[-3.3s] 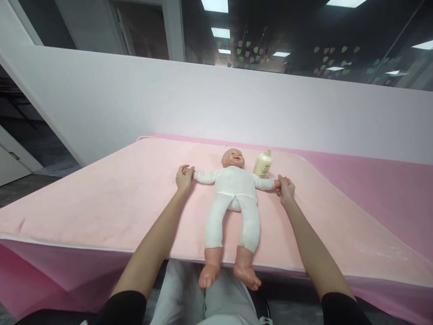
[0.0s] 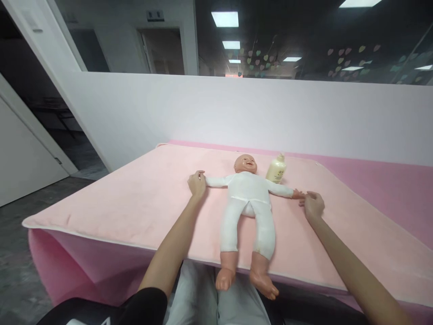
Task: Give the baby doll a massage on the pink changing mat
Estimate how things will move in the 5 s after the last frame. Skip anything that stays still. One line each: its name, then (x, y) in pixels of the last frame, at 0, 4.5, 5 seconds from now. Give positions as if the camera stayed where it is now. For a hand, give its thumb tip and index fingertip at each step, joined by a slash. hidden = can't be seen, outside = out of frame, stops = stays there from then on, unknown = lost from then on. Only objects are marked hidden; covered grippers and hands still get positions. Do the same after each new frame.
baby doll in white suit: (248, 193) (265, 195) (237, 189)

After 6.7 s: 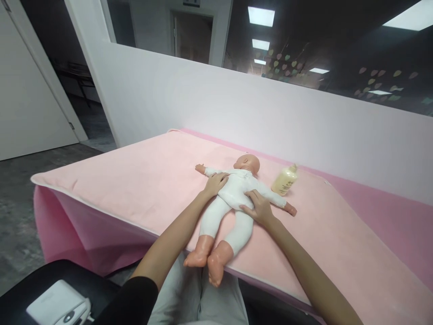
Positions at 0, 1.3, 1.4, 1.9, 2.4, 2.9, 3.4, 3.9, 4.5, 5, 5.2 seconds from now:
left hand: (228, 177)/(231, 176) (242, 192)/(242, 184) (241, 192)/(242, 185) (240, 192)/(239, 189) (239, 190)/(238, 187) (241, 192)/(240, 189) (246, 184)/(237, 192) (242, 184)/(244, 177) (243, 183)/(244, 183) (242, 182)/(243, 182) (240, 179)/(244, 176)
right hand: (241, 205)/(243, 196) (252, 201)/(248, 201) (251, 203)/(248, 203) (248, 202)/(248, 201) (263, 187)/(258, 190) (249, 192)/(251, 186) (248, 188)/(250, 193) (251, 187)/(251, 193) (254, 186)/(254, 186) (250, 185)/(253, 182) (251, 183)/(251, 184)

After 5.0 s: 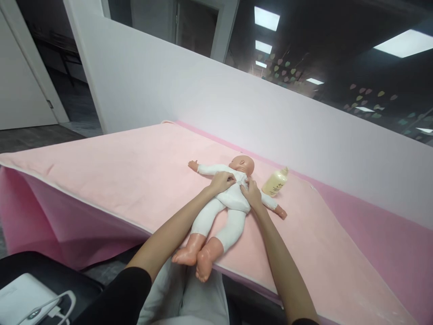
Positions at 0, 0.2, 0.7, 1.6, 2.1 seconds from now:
left hand: (235, 181)/(236, 182) (233, 178)/(237, 176) (236, 176)/(237, 170) (234, 174)/(233, 175) (222, 174)/(219, 178)

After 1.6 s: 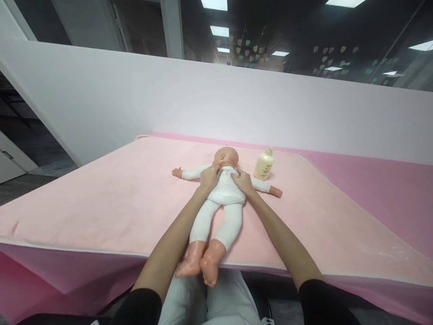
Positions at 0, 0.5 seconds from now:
left hand: (222, 169)/(221, 170) (209, 173)/(208, 178)

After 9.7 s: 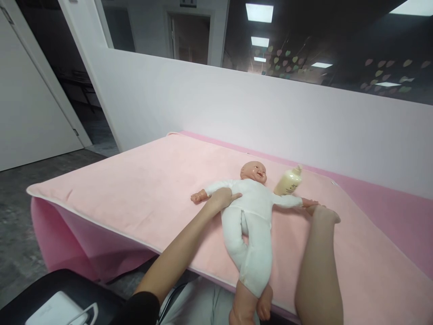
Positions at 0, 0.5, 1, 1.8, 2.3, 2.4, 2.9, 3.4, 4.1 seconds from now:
left hand: (243, 194)/(232, 204) (243, 192)/(230, 202) (234, 182)/(231, 184) (251, 170)/(254, 164) (252, 165)/(251, 159) stops

